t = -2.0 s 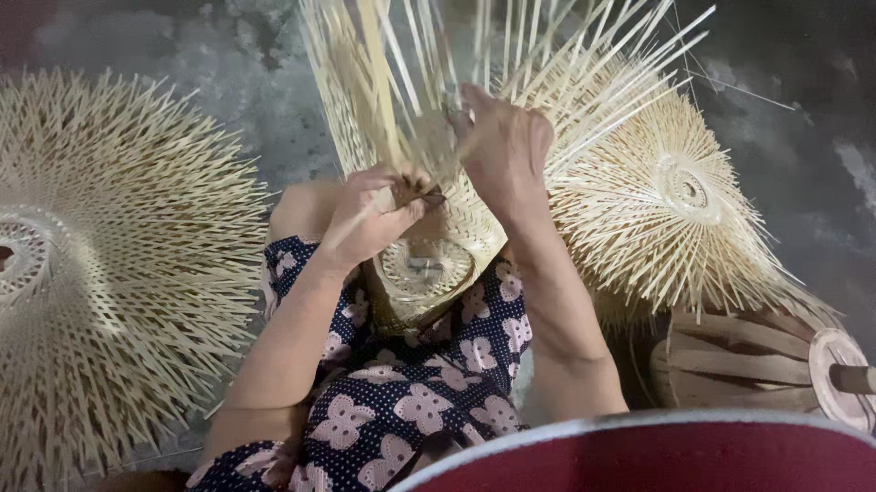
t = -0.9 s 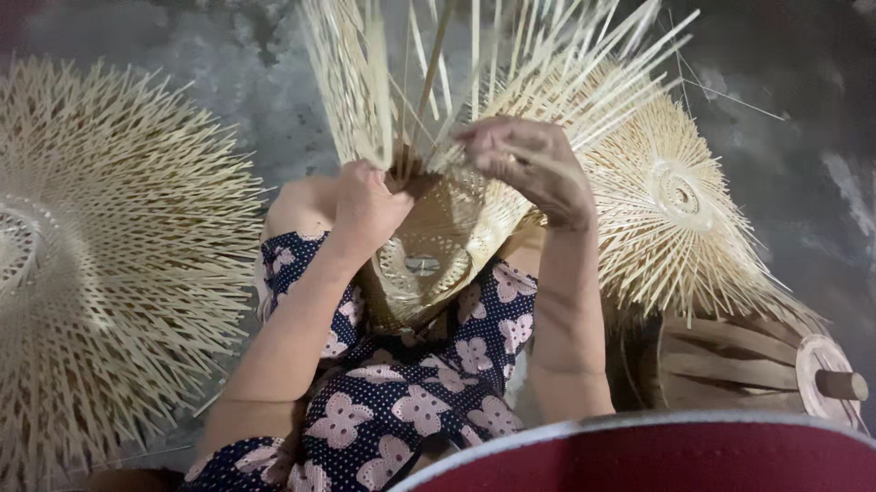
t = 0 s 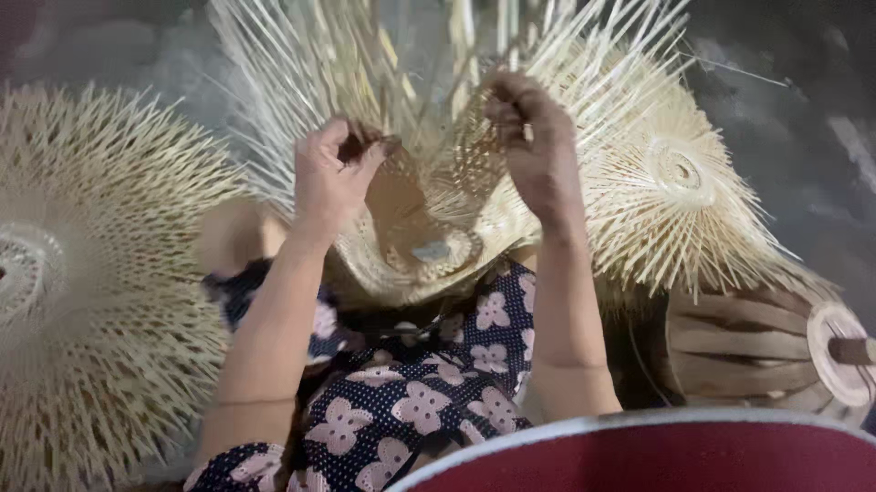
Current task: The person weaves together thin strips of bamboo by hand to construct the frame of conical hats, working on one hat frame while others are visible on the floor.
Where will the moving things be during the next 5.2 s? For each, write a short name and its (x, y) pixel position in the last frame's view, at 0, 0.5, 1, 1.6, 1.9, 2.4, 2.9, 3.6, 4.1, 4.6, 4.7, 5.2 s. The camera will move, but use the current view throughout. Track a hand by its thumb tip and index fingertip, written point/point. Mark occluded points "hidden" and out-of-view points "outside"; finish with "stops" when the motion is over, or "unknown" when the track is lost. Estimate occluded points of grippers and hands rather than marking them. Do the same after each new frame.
partly woven bamboo hat frame: (427, 194) (437, 224) (466, 219) (443, 213) (446, 216) (442, 218) (440, 218) (446, 208) (436, 218) (444, 209) (441, 206) (432, 210)
left hand: (378, 145)/(360, 151) (417, 191)/(404, 193) (436, 200)/(429, 185) (467, 202)/(466, 181) (453, 203)/(457, 201) (448, 200)/(445, 182) (447, 201)/(446, 186) (440, 198)/(442, 175) (438, 194)/(440, 181) (448, 193)/(447, 179) (442, 199)/(443, 179) (426, 197)/(434, 173)
right hand: (507, 116)/(484, 93) (503, 169)/(488, 157) (521, 163)/(519, 158) (484, 185)/(501, 150) (483, 197)/(498, 153) (489, 158)/(507, 135) (525, 158)/(520, 143) (488, 157)/(497, 146) (467, 176)/(469, 158) (486, 131)/(512, 108) (492, 136)/(498, 113) (431, 151)/(441, 136)

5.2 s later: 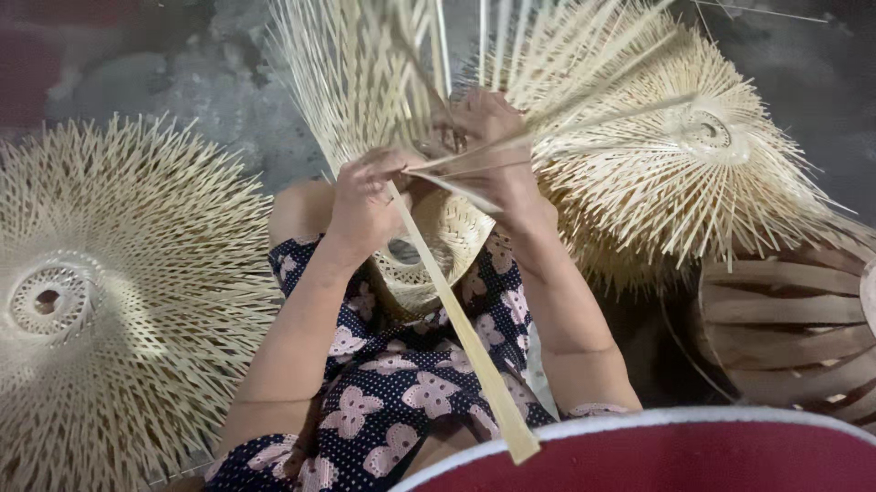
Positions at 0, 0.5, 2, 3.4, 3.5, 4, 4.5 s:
partly woven bamboo hat frame: (431, 202) (417, 198) (445, 187) (437, 185) (440, 187) (428, 189) (449, 189)
left hand: (423, 190)/(426, 166) (423, 162)/(418, 149) (426, 182)/(426, 162) (410, 170)/(411, 160) (398, 157)/(412, 159) (414, 157)/(415, 125) (405, 156)/(416, 139)
right hand: (425, 143)/(433, 127) (469, 160)/(461, 148) (464, 138)/(465, 113) (463, 125)/(466, 114) (449, 135)/(451, 137) (491, 190)/(462, 166) (452, 94)/(470, 72)

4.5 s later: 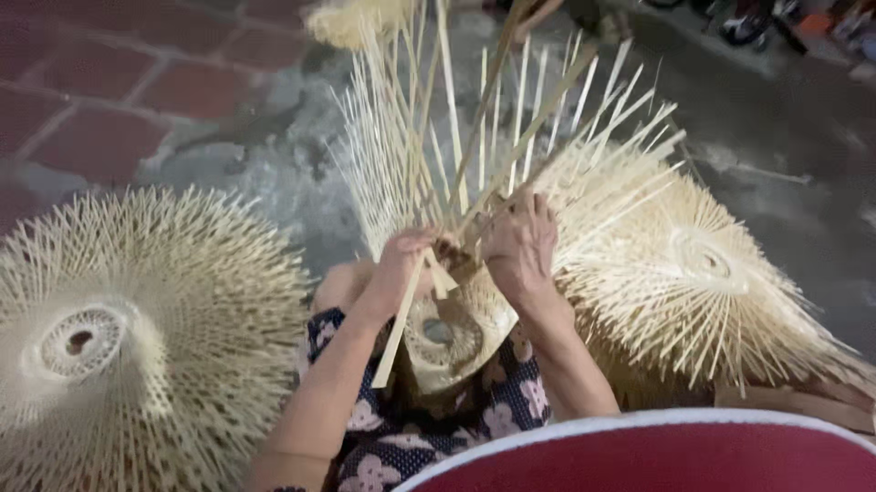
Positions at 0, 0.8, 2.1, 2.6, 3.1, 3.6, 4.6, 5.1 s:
left hand: (431, 248)/(441, 235) (432, 256)/(435, 246) (429, 260)/(431, 239) (436, 265)/(431, 250) (430, 262)/(423, 246) (434, 251)/(432, 238) (483, 261)/(482, 253) (467, 264)/(472, 251)
right hand: (479, 206)/(495, 193) (476, 243)/(476, 235) (472, 212)/(474, 206) (473, 203)/(486, 182) (436, 231)/(448, 214) (466, 237)/(462, 220) (512, 217)/(518, 186) (499, 214)/(502, 216)

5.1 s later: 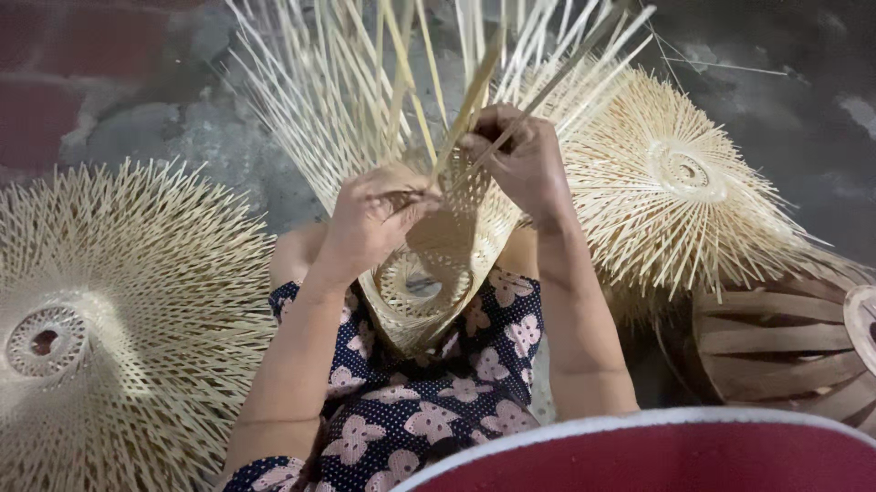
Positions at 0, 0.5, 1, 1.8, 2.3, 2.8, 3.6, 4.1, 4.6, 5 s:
partly woven bamboo hat frame: (438, 225) (436, 225) (435, 224) (419, 205) (431, 206) (428, 212) (427, 216) (431, 214) (421, 214) (416, 209)
left hand: (436, 208)/(437, 193) (429, 218)/(422, 198) (418, 189)/(413, 181) (376, 161)/(365, 152) (435, 189)/(414, 157) (422, 190)/(410, 189) (410, 195)/(407, 184) (410, 192)/(402, 183) (403, 183)/(397, 178) (397, 171)/(388, 163)
right hand: (464, 144)/(467, 146) (426, 175)/(421, 155) (455, 189)/(453, 168) (465, 132)/(451, 111) (461, 125)/(453, 112) (422, 160)/(421, 146) (435, 132)/(444, 104) (433, 130)/(435, 118) (433, 169)/(431, 160) (424, 159)/(416, 156)

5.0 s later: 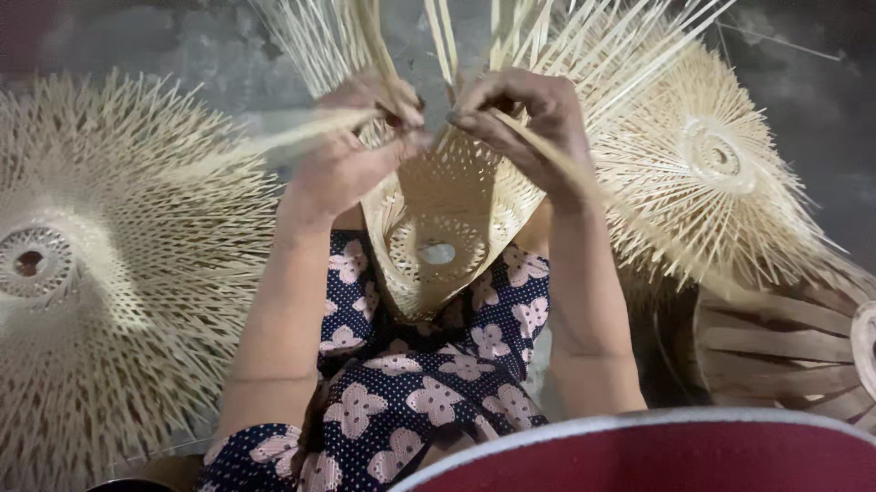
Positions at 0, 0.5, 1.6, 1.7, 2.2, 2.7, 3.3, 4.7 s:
partly woven bamboo hat frame: (449, 178) (444, 182) (447, 181) (448, 178) (451, 176) (439, 180) (428, 182) (442, 185)
left hand: (435, 132)/(427, 121) (430, 131)/(430, 117) (424, 130)/(433, 117) (430, 130)/(427, 115) (428, 126)/(434, 118) (435, 133)/(428, 122) (424, 138)/(416, 123) (416, 132)/(414, 93)
right hand: (465, 123)/(456, 118) (475, 126)/(471, 125) (444, 87)/(451, 71) (461, 94)/(466, 89) (453, 85)/(448, 69) (453, 96)/(447, 61) (442, 104)/(437, 38) (492, 148)/(486, 137)

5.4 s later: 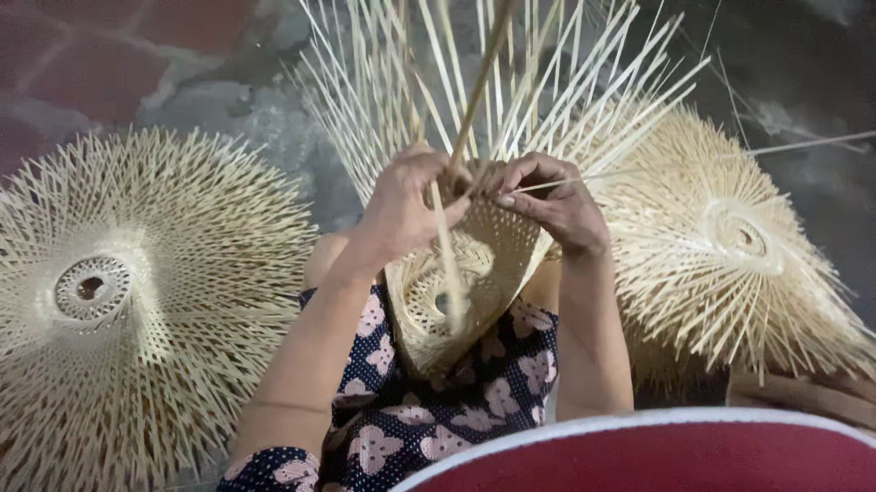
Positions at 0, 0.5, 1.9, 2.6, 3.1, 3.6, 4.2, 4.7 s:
partly woven bamboo hat frame: (468, 232) (470, 237) (490, 241) (477, 248) (484, 257) (485, 259) (485, 256) (474, 262)
left hand: (464, 209)/(459, 191) (472, 193)/(477, 184) (514, 208)/(507, 211) (503, 230)/(494, 235) (479, 242)/(487, 231) (488, 243)/(491, 240) (476, 237)/(467, 229) (471, 225)/(472, 227)
right hand: (501, 199)/(501, 191) (484, 182)/(479, 170) (555, 162)/(567, 140) (541, 178)/(546, 166) (519, 182)/(525, 173) (530, 183)/(537, 169) (552, 182)/(565, 174) (461, 235)/(465, 203)

